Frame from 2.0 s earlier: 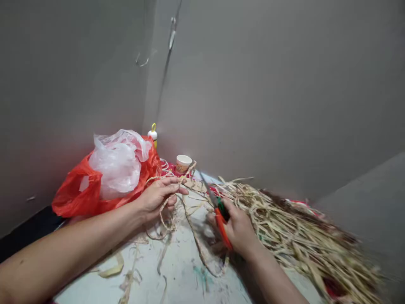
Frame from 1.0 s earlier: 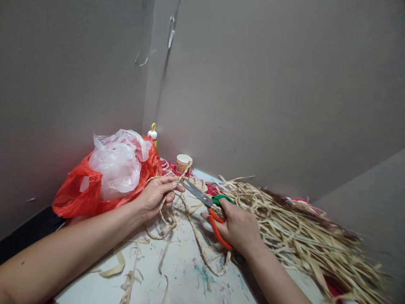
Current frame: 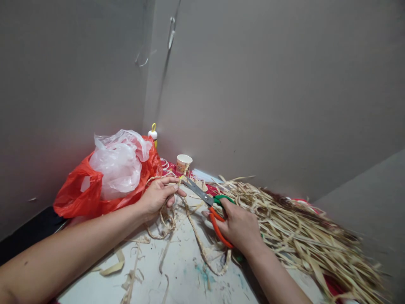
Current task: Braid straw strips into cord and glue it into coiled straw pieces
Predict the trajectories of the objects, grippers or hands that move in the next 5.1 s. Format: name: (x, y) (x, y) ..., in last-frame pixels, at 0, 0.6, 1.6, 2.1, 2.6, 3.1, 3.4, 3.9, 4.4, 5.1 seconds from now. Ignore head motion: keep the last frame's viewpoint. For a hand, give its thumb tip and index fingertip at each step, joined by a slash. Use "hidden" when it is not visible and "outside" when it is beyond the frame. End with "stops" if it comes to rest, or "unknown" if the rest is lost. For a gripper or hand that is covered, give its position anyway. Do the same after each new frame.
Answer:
scissors with orange and green handles: (212, 203) (212, 204) (211, 204) (211, 204) (213, 204) (210, 204) (209, 205) (208, 205) (208, 203) (204, 203)
right hand: (209, 211)/(219, 209) (209, 211)/(218, 210) (207, 213)/(218, 211) (207, 212)/(219, 209) (208, 212)/(219, 207) (205, 213)/(217, 210) (205, 213)/(217, 210) (203, 213)/(214, 211) (206, 211)/(216, 215) (202, 212)/(210, 209)

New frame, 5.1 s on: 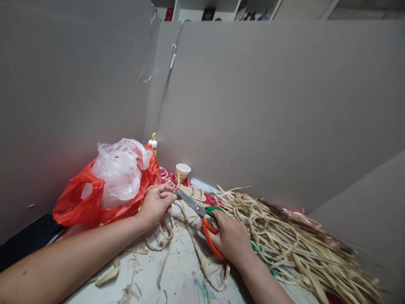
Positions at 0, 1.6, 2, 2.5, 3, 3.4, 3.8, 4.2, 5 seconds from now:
scissors with orange and green handles: (203, 214) (202, 214) (203, 214) (203, 215) (211, 214) (232, 203) (239, 205) (301, 204) (298, 204)
braided straw cord: (177, 202) (176, 204) (175, 203) (176, 203) (177, 202) (188, 215) (198, 239) (197, 228) (207, 242)
right hand: (202, 223)/(210, 220) (200, 223)/(212, 221) (200, 223)/(211, 220) (200, 224)/(215, 227) (202, 218)/(213, 225) (210, 212)/(214, 211) (213, 212)/(221, 210) (260, 197)/(273, 203) (257, 198)/(269, 204)

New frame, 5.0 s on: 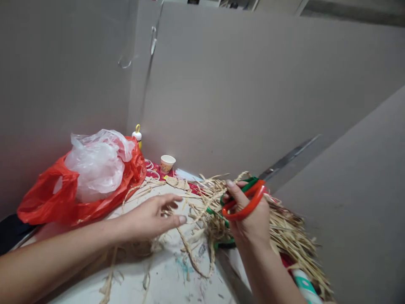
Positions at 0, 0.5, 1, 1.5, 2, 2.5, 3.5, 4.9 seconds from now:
scissors with orange and green handles: (258, 182) (221, 189) (202, 190) (187, 200) (188, 199) (188, 200) (202, 190) (259, 186)
braided straw cord: (184, 224) (185, 218) (167, 201) (158, 197) (158, 196) (158, 198) (168, 202) (174, 205)
left hand: (185, 219)/(184, 204) (185, 226)/(184, 229) (173, 193)/(172, 196) (156, 177)/(156, 177) (160, 182)/(161, 184) (160, 183)/(160, 184) (171, 198)/(176, 195) (174, 200)/(176, 207)
right hand: (226, 181)/(237, 185) (198, 192)/(207, 193) (190, 193)/(193, 194) (186, 208)/(192, 207) (184, 207)/(194, 201) (184, 210)/(196, 205) (185, 198)/(191, 200) (227, 181)/(236, 187)

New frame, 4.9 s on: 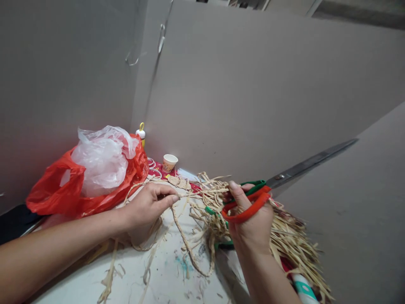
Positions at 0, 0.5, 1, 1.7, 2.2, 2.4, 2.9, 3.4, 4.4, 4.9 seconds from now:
scissors with orange and green handles: (265, 187) (258, 187) (227, 192) (229, 187) (245, 185) (254, 184) (249, 183) (228, 182) (196, 195) (195, 197)
braided straw cord: (177, 203) (181, 213) (180, 220) (181, 222) (178, 213) (179, 211) (181, 219) (179, 214) (162, 197) (163, 195)
left hand: (178, 198)/(179, 205) (185, 204)/(186, 213) (191, 214)/(189, 222) (189, 218)/(189, 221) (183, 203)/(187, 211) (183, 203)/(183, 209) (185, 217)/(187, 222) (184, 209)/(184, 211) (162, 176)/(164, 175) (162, 177)/(167, 172)
right hand: (232, 182)/(241, 188) (225, 185)/(233, 191) (199, 196)/(199, 201) (201, 193)/(209, 193) (215, 186)/(223, 189) (223, 185)/(232, 187) (220, 184)/(230, 187) (207, 187)/(213, 191) (192, 204)/(201, 199) (190, 205)/(201, 201)

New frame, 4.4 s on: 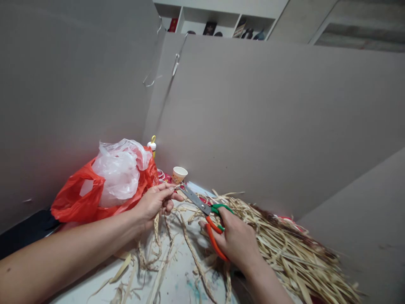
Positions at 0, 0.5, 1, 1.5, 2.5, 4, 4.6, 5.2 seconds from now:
scissors with orange and green handles: (209, 212) (208, 213) (207, 214) (206, 214) (205, 214) (219, 209) (233, 206) (233, 204)
braided straw cord: (175, 211) (175, 210) (176, 209) (175, 210) (174, 210) (190, 227) (193, 230) (192, 230)
left hand: (175, 189)/(177, 188) (175, 191)/(180, 186) (176, 191)/(177, 187) (178, 191)/(178, 186) (173, 192)/(176, 180) (196, 222)/(199, 208) (199, 227)/(196, 229) (199, 230)/(197, 234)
right hand: (204, 221)/(214, 217) (203, 222)/(214, 219) (201, 224)/(213, 221) (200, 224)/(212, 224) (199, 223)/(215, 226) (199, 216)/(206, 216) (208, 212)/(218, 212) (210, 209)/(218, 212)

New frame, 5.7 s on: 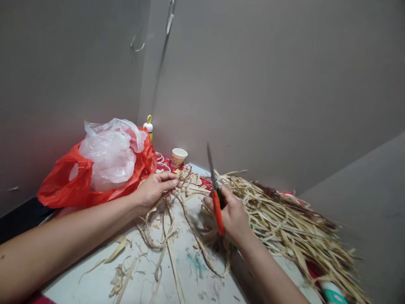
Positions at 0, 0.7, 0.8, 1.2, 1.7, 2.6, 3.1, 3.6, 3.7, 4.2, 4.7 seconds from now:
scissors with orange and green handles: (216, 192) (203, 194) (203, 194) (202, 195) (202, 195) (206, 195) (204, 195) (203, 195) (203, 194) (203, 195) (217, 191)
left hand: (183, 183)/(181, 181) (175, 177)/(175, 172) (175, 178)/(174, 172) (174, 180)/(174, 173) (173, 178)/(173, 173) (173, 170)/(173, 167) (178, 173)/(177, 172) (177, 175)/(177, 177) (177, 175)/(176, 178) (177, 174)/(175, 177) (179, 175)/(178, 174)
right hand: (204, 198)/(212, 200) (200, 204)/(211, 199) (200, 204)/(211, 198) (198, 205)/(212, 202) (198, 205)/(214, 208) (202, 203)/(209, 203) (202, 203)/(210, 202) (201, 203)/(213, 204) (201, 203)/(214, 205) (200, 204)/(213, 208) (207, 197)/(217, 205)

